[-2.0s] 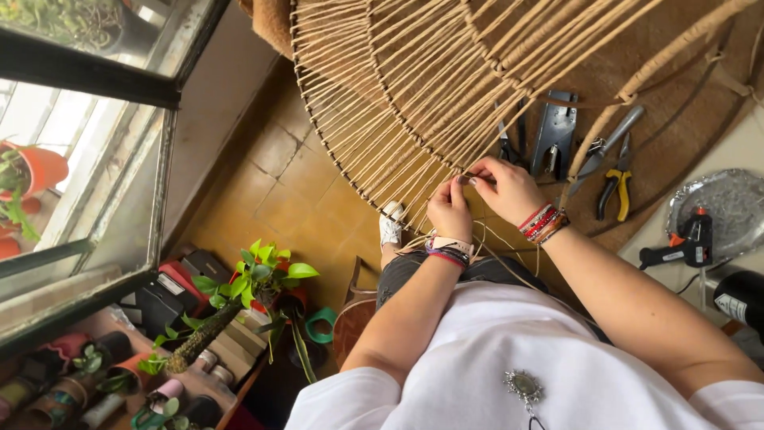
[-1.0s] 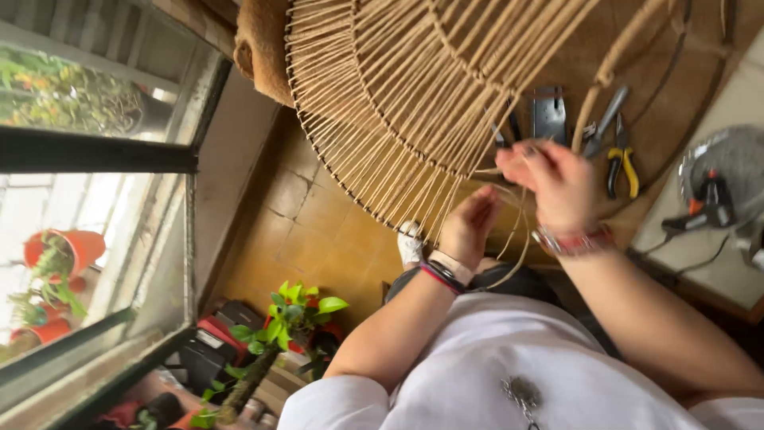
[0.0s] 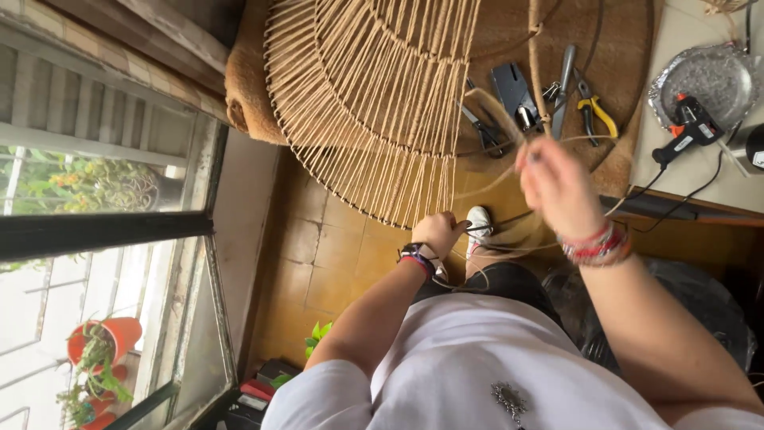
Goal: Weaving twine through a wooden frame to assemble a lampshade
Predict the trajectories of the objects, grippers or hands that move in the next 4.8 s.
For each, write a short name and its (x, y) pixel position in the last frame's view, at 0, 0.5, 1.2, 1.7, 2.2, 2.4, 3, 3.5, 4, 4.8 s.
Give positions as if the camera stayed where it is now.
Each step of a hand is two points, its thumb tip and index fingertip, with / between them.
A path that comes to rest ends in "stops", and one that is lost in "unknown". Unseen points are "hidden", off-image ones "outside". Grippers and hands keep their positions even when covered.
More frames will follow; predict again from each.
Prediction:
tan twine strand: (507, 173) (526, 202) (532, 138) (533, 208) (508, 199) (501, 210) (489, 189) (465, 257) (454, 230) (478, 281)
left hand: (467, 223)/(455, 227) (463, 224)/(450, 228) (464, 220)/(462, 225) (460, 225)/(457, 225) (460, 212)/(456, 215) (446, 225)/(446, 230) (453, 235)/(463, 237) (449, 236)/(460, 238) (449, 236)/(457, 240) (455, 242)/(470, 237)
right hand: (524, 168)/(513, 170) (534, 164)/(524, 161) (511, 223)/(505, 223) (533, 150)/(522, 156) (520, 147)/(496, 137) (503, 256)/(493, 261) (483, 201)/(470, 205) (475, 277)/(466, 271) (459, 222)/(456, 220) (482, 282)/(476, 290)

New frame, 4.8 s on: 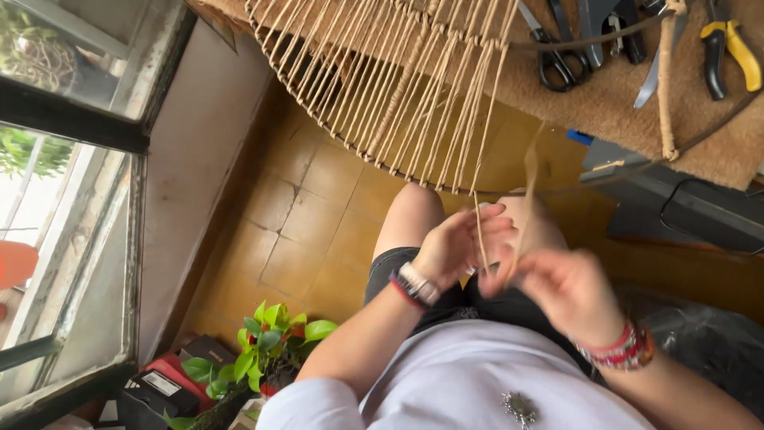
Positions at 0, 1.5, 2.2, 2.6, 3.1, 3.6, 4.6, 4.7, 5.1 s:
tan twine strand: (501, 272) (494, 283) (521, 269) (507, 260) (509, 262) (479, 170) (524, 15) (519, 16) (558, 68)
left hand: (470, 208)/(495, 206) (485, 250)/(477, 278) (467, 247)/(450, 235) (476, 247)/(455, 251) (483, 252)/(466, 254) (477, 181)/(485, 186) (524, 10)/outside (524, 9)/outside (523, 72)/(512, 82)
right hand: (517, 268)/(501, 280) (512, 277)/(508, 272) (549, 261)/(521, 256) (524, 244)/(508, 234) (524, 258)/(499, 229) (536, 196)/(520, 193) outside outside (572, 36)/(538, 39)

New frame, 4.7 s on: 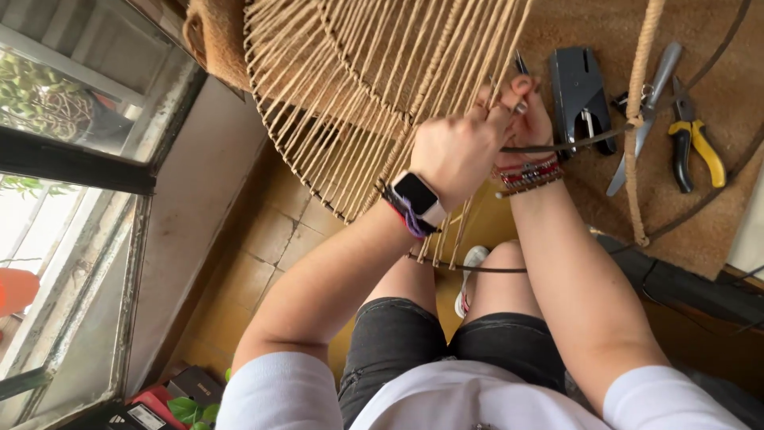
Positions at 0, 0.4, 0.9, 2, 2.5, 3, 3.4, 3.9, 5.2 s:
tan twine strand: (501, 119) (534, 177) (609, 191) (495, 288) (499, 315) (493, 283) (492, 345) (484, 272) (564, 255)
left hand: (503, 125)/(496, 113) (498, 187)/(490, 191) (472, 300)/(471, 296) (486, 304)/(483, 299) (492, 305)/(491, 314) (478, 313)/(494, 312) (478, 309)/(496, 314) (483, 306)/(481, 244) outside
right hand: (536, 88)/(524, 90) (549, 144)/(519, 139) (604, 221)/(565, 223) (515, 342)/(504, 326) (500, 354)/(494, 344) (520, 362)/(512, 350) (515, 351)/(513, 351) (571, 276)/(547, 269) outside

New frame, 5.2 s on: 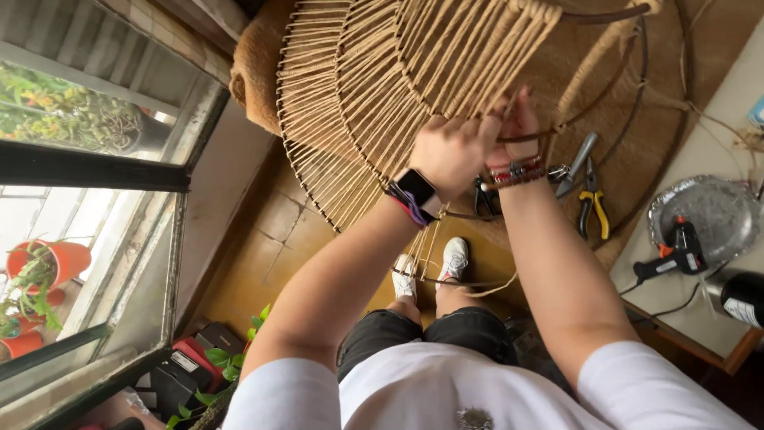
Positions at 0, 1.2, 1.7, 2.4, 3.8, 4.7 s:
tan twine strand: (489, 290) (464, 294) (462, 314) (485, 290) (510, 271) (507, 301)
left hand: (485, 134)/(486, 139) (468, 256)/(480, 268) (464, 275)/(475, 278) (466, 276)/(454, 266) (465, 232)/(475, 235) (464, 266)/(480, 265)
right hand: (525, 92)/(498, 93) (478, 332)/(483, 341) (477, 339)/(480, 349) (513, 277)/(491, 265) (510, 236)/(502, 233) (511, 337)/(491, 341)

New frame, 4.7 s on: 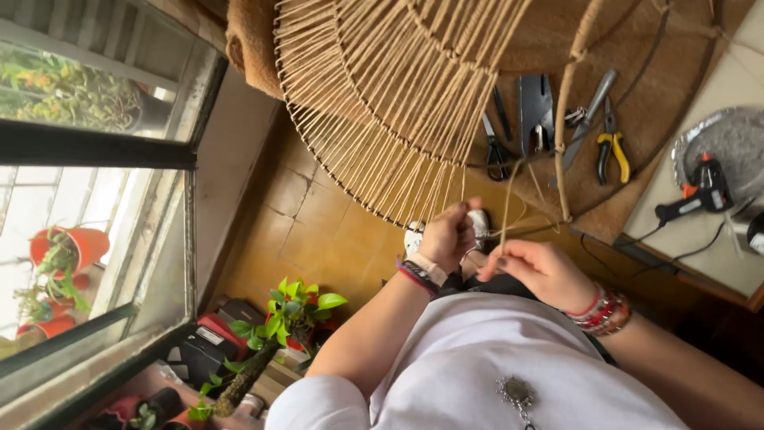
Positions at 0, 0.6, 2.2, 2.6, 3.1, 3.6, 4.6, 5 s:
tan twine strand: (504, 227) (500, 168) (498, 260) (473, 261) (461, 266) (450, 241) (471, 316) (464, 313)
left hand: (462, 201)/(478, 199) (457, 231)/(458, 250) (457, 261)/(464, 277) (450, 259)/(443, 253) (446, 253)/(452, 252) (447, 246)/(451, 244) (450, 262)/(459, 267) (457, 268)/(451, 279)
right hand: (507, 254)/(487, 260) (468, 265)/(473, 266) (465, 313)/(473, 299) (480, 292)/(477, 292) (480, 235)/(479, 215) (479, 237)/(478, 225) (498, 332)/(490, 337) (479, 284)/(481, 278)

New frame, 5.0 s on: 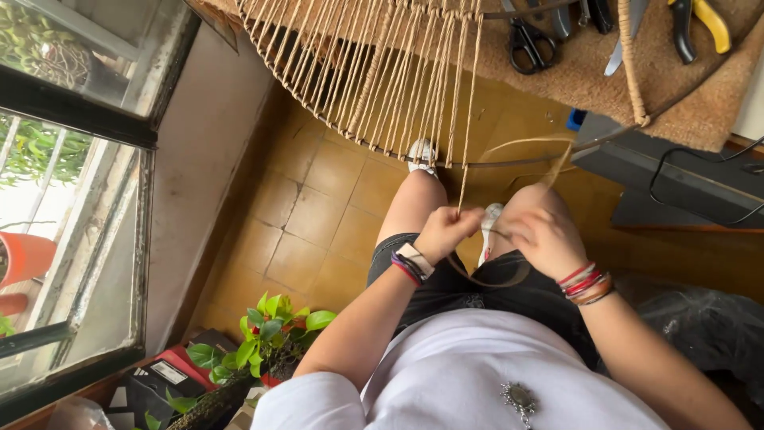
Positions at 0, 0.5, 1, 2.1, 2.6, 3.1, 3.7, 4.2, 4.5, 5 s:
tan twine strand: (495, 282) (472, 216) (488, 210) (471, 197) (482, 160) (477, 56) outside (527, 34) (480, 150) (549, 166)
left hand: (479, 209)/(470, 232) (482, 221)/(466, 229) (479, 213)/(466, 222) (468, 208)/(462, 211) (466, 126)/(464, 135) (493, 109)/(496, 105) outside/(490, 10) (473, 155)/(479, 157) (475, 136)/(488, 162) (493, 159)/(479, 173)
right hand: (514, 234)/(516, 228) (512, 236)/(506, 226) (510, 195)/(493, 187) (518, 231)/(507, 238) (494, 140)/(493, 144) outside (537, 9)/(517, 6) (544, 77)/(525, 95) (497, 200)/(489, 196) (513, 198)/(506, 200)

